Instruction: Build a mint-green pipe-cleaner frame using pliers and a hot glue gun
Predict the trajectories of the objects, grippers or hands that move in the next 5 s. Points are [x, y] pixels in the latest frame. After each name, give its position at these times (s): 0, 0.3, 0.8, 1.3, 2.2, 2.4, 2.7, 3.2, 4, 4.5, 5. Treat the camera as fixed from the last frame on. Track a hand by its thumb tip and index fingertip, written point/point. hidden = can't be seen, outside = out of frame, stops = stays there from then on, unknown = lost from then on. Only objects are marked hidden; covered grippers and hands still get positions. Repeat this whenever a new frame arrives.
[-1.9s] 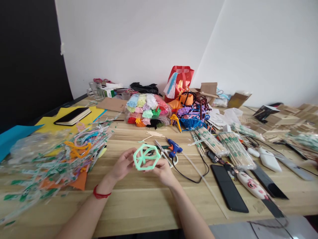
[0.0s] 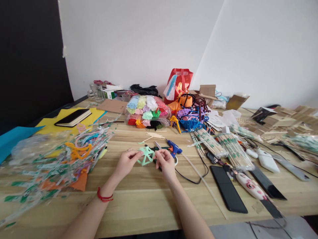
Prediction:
mint-green pipe-cleaner frame: [147, 155] [148, 154] [144, 164] [143, 159] [148, 158] [149, 157] [148, 157] [150, 155] [150, 152] [147, 154] [146, 154]
left hand: [143, 153]/[143, 159] [147, 157]/[147, 161] [142, 154]/[144, 155] [141, 153]/[142, 156] [144, 155]/[143, 157] [144, 155]/[143, 158] [143, 154]/[144, 158] [146, 157]/[145, 159] [146, 156]/[146, 157] [144, 154]/[141, 162] [142, 153]/[134, 164]
right hand: [157, 152]/[156, 154] [152, 155]/[151, 159] [148, 162]/[150, 165] unknown

